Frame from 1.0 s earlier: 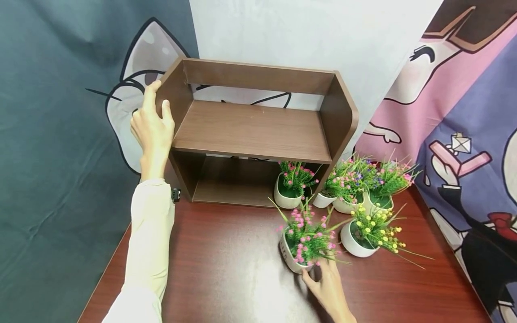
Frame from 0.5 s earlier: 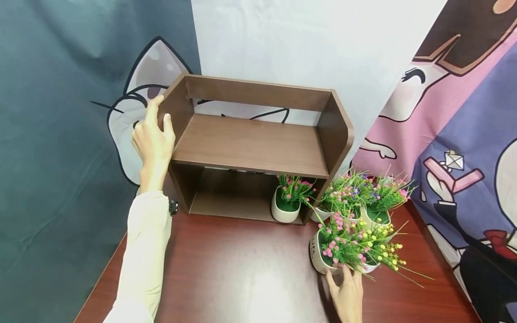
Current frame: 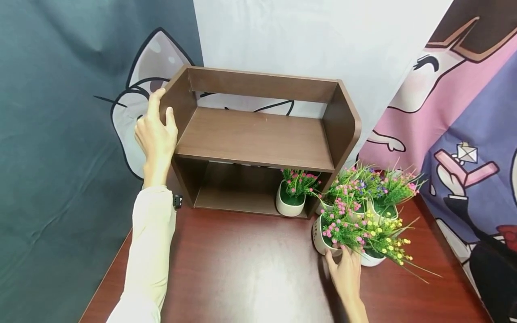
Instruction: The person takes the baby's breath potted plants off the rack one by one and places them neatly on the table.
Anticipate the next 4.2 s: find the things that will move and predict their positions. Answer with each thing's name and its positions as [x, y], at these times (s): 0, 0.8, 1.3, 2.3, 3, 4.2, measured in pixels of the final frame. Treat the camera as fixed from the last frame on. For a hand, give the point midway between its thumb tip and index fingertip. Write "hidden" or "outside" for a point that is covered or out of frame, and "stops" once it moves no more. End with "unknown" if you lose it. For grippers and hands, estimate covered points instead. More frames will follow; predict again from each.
white pot of yellow baby's breath: [379, 244] [379, 244] [371, 231] stops
right hand: [335, 250] [369, 273] [360, 258] [333, 257] [295, 246] unknown

